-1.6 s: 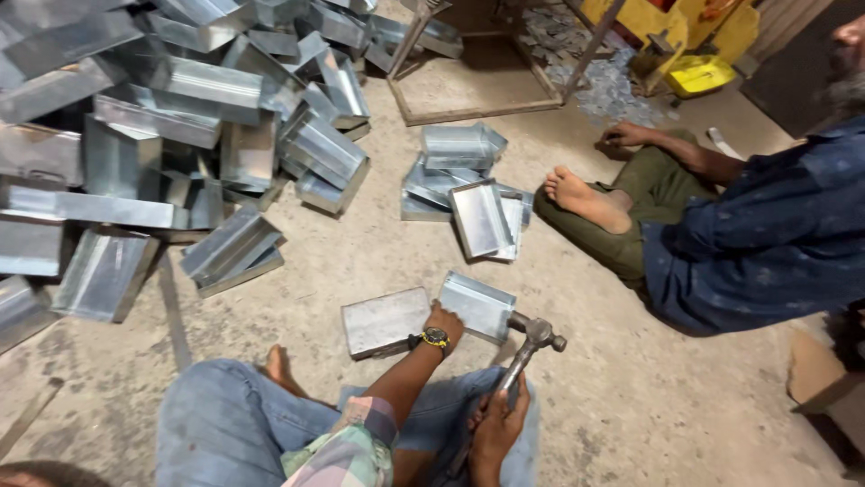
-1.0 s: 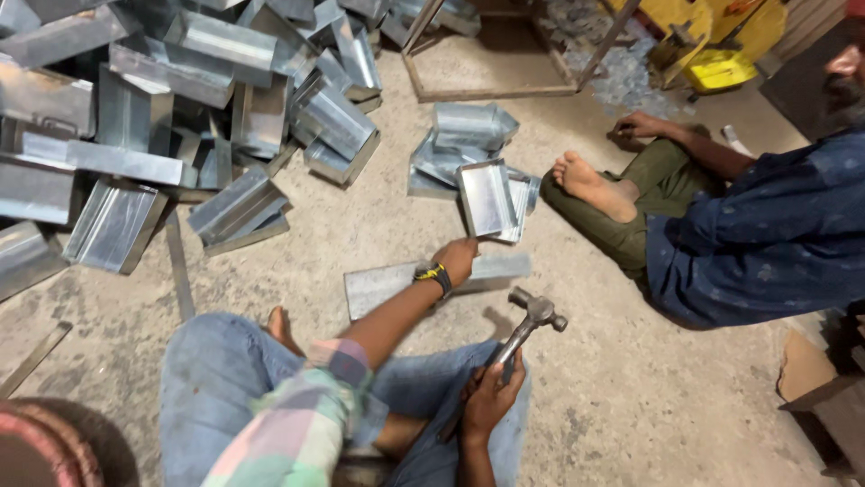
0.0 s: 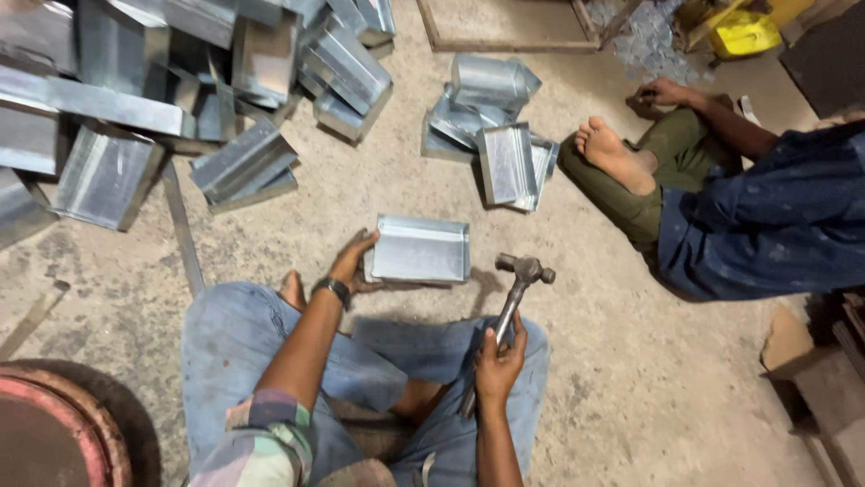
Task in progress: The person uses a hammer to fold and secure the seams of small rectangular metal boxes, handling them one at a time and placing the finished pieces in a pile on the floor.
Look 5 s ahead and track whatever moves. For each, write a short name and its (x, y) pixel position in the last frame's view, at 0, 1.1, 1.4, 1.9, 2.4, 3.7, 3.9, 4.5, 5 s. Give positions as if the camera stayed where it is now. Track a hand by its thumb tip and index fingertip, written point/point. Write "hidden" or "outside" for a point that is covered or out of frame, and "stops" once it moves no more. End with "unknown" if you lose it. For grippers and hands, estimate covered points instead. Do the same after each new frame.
ball-peen hammer: (511, 306) (529, 292) (491, 273) (482, 284) (467, 264) (549, 294) (507, 269) (480, 272) (468, 268)
rectangular sheet-metal box: (420, 250) (416, 236) (412, 228) (411, 245) (404, 259) (406, 223) (405, 219) (409, 235) (402, 267)
left hand: (376, 230)/(366, 227) (426, 236)/(407, 194) (421, 238)/(404, 192) (419, 253)/(400, 203) (414, 269)/(399, 216) (433, 240)/(411, 189) (432, 240)/(409, 190) (437, 253)/(413, 202) (427, 289)/(406, 235)
right hand: (488, 326)/(514, 308) (498, 335)/(534, 311) (476, 306)/(499, 281) (471, 317)/(488, 290) (463, 304)/(473, 270) (522, 334)/(535, 308) (491, 299)/(505, 277) (473, 302)/(485, 286) (464, 298)/(475, 283)

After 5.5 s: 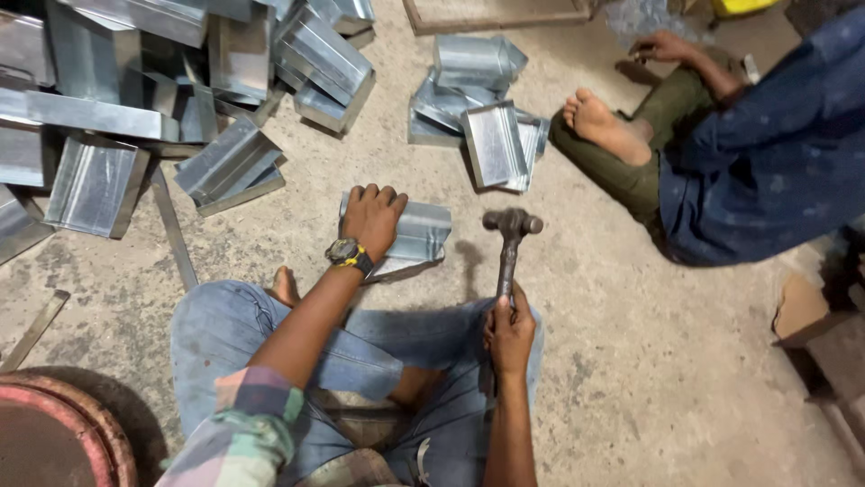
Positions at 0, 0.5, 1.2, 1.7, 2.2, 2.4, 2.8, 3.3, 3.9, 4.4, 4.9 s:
ball-peen hammer: (507, 268) (461, 259) (519, 290) (544, 269) (435, 275) (430, 274) (437, 265) (443, 254) (598, 239) (525, 222) (484, 252)
rectangular sheet-metal box: (397, 230) (387, 236) (390, 240) (424, 226) (425, 229) (424, 231) (423, 225) (427, 225) (382, 241) (386, 232) (391, 233)
left hand: (389, 219)/(398, 206) (400, 244)/(395, 219) (394, 237)/(392, 221) (401, 250)/(387, 222) (401, 257)/(383, 232) (400, 257)/(386, 234) (402, 256)/(383, 232) (399, 254)/(381, 229) (384, 234)/(387, 219) (388, 229)/(391, 216) (394, 231)/(394, 214)
right hand: (500, 296)/(503, 276) (466, 290)/(470, 271) (508, 326)/(499, 297) (525, 313)/(521, 278) (438, 318)/(447, 275) (436, 319)/(446, 276) (445, 311)/(454, 272) (445, 298)/(454, 254) (555, 296)/(598, 249) (521, 260)/(532, 234) (492, 286)/(498, 260)

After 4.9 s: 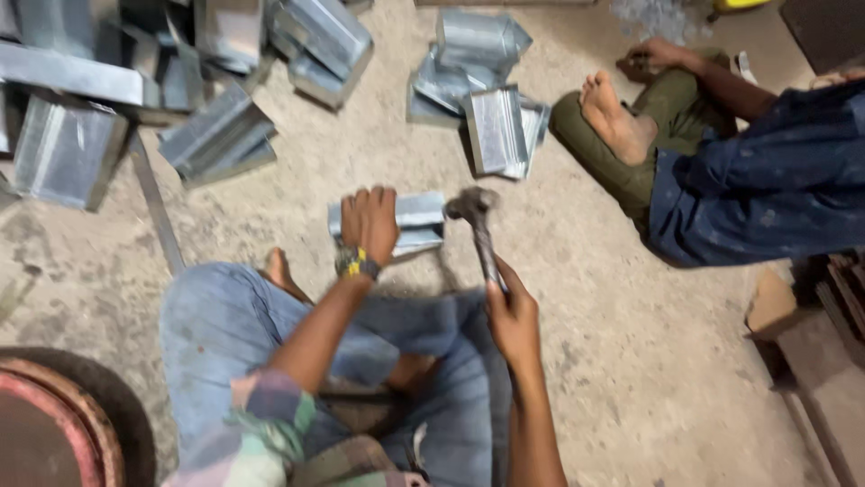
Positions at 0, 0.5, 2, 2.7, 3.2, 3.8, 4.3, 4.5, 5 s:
ball-peen hammer: (484, 248) (484, 270) (459, 258) (460, 262) (466, 254) (505, 236) (456, 253) (476, 264) (528, 242)
rectangular sheet-metal box: (388, 222) (411, 212) (404, 219) (391, 225) (380, 224) (378, 215) (393, 217) (391, 213) (365, 225)
left hand: (391, 220)/(392, 202) (378, 233)/(367, 211) (359, 240)/(344, 221) (356, 229)/(354, 211) (378, 204)/(376, 199) (341, 222)/(319, 185) (351, 231)/(345, 206) (350, 221)/(350, 204) (376, 235)/(368, 212)
right hand: (490, 283)/(496, 257) (483, 307)/(491, 272) (434, 300)/(457, 264) (447, 308)/(468, 275) (467, 300)/(480, 265) (495, 283)/(515, 241) (458, 291)/(471, 253) (475, 302)/(485, 264) (491, 267)/(494, 255)

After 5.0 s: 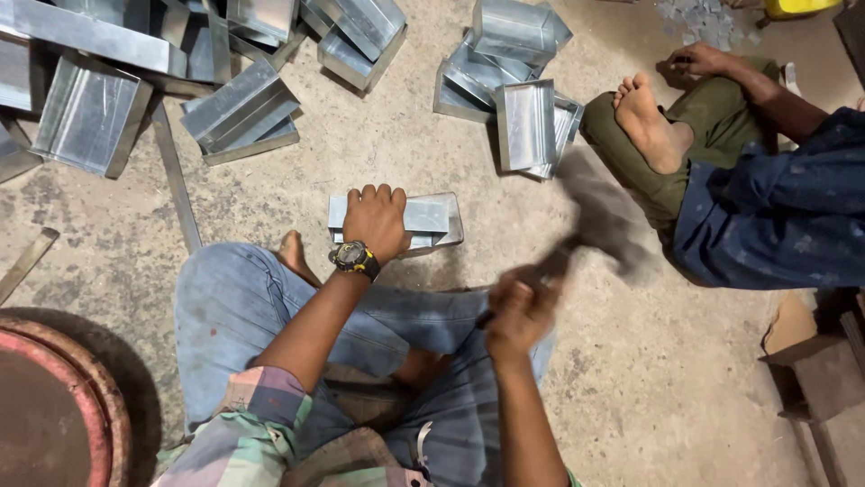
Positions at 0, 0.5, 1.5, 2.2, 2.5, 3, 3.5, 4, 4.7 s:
ball-peen hammer: (561, 254) (488, 259) (476, 259) (538, 255) (496, 243) (509, 264) (443, 256) (430, 259) (522, 260)
rectangular sheet-metal box: (389, 221) (389, 224) (423, 227) (398, 221) (404, 222) (420, 206) (408, 221) (423, 217) outside
left hand: (400, 231)/(394, 208) (394, 221)/(395, 207) (367, 240)/(357, 215) (399, 204)/(400, 198) (405, 201)/(407, 194) (378, 219)/(377, 185) (375, 235)/(361, 212) (375, 238)/(364, 215) outside
right hand: (520, 277)/(523, 264) (478, 293)/(498, 260) (459, 298)/(478, 268) (521, 307)/(553, 266) (503, 289)/(513, 246) (507, 297)/(519, 261) (440, 301)/(456, 267) (431, 297)/(445, 266) (500, 282)/(524, 265)

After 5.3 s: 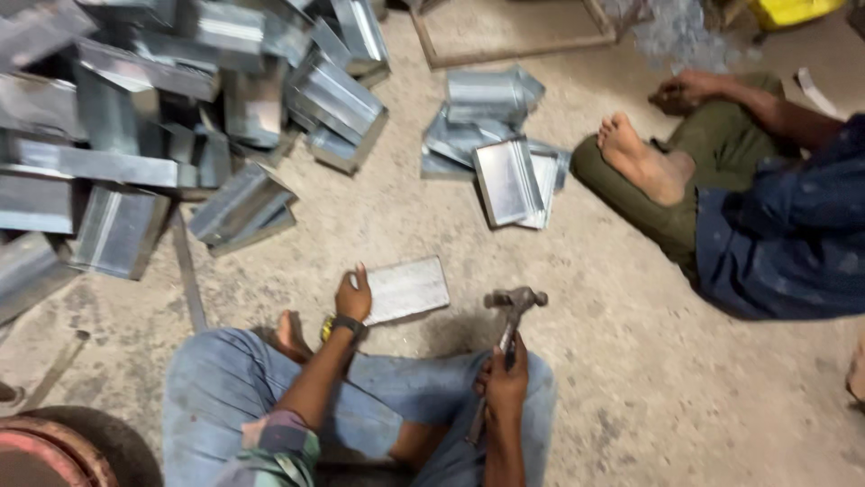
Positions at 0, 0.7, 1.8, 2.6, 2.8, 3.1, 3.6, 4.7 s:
ball-peen hammer: (508, 335) (496, 335) (503, 324) (473, 334) (510, 325) (461, 307) (507, 336) (470, 316)
rectangular sheet-metal box: (507, 180) (507, 180) (407, 282) (408, 283) (404, 291) (402, 299) (422, 295) (400, 311)
left hand: (363, 264)/(360, 273) (439, 258)/(426, 233) (429, 279)/(411, 242) (422, 284)/(405, 238) (422, 306)/(403, 256) (421, 309)/(405, 260) (414, 304)/(413, 279) (428, 336)/(403, 278)
right hand: (497, 348)/(513, 328) (485, 353)/(500, 334) (488, 360)/(508, 331) (470, 368)/(482, 338) (493, 377)/(514, 345) (461, 344)/(469, 317) (496, 367)/(514, 337) (467, 357)/(478, 327)

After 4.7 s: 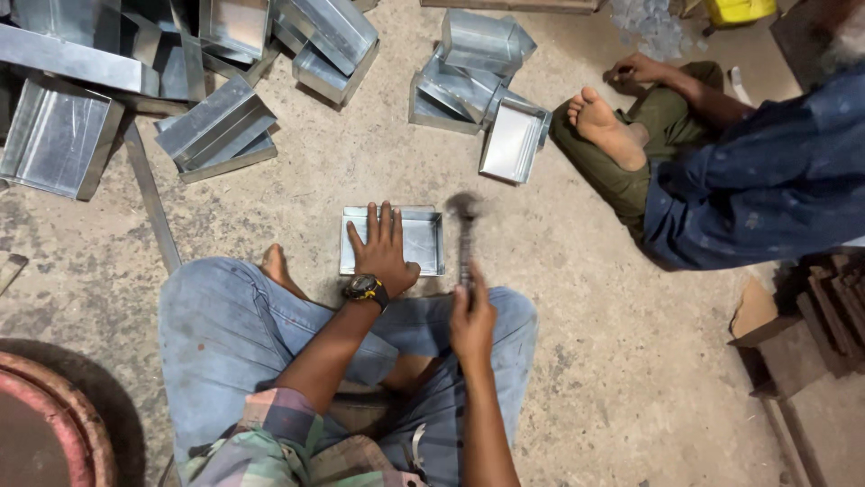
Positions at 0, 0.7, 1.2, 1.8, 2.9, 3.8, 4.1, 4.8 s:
ball-peen hammer: (465, 252) (580, 272) (494, 263) (521, 242) (477, 246) (477, 254) (426, 267) (511, 225)
rectangular sheet-metal box: (391, 242) (394, 223) (392, 224) (429, 223) (392, 220) (410, 219) (408, 224) (397, 219)
left hand: (413, 269)/(394, 210) (401, 232)/(397, 206) (399, 231)/(396, 205) (393, 238)/(383, 214) (393, 207)/(395, 200) (375, 239)/(361, 220) (372, 236)/(360, 220) (396, 200)/(398, 195)
right hand: (459, 289)/(471, 263) (549, 321)/(583, 293) (485, 301)/(502, 271) (510, 304)/(532, 258) (469, 281)/(484, 250) (448, 291)/(483, 254) (419, 301)/(435, 265) (489, 276)/(515, 237)

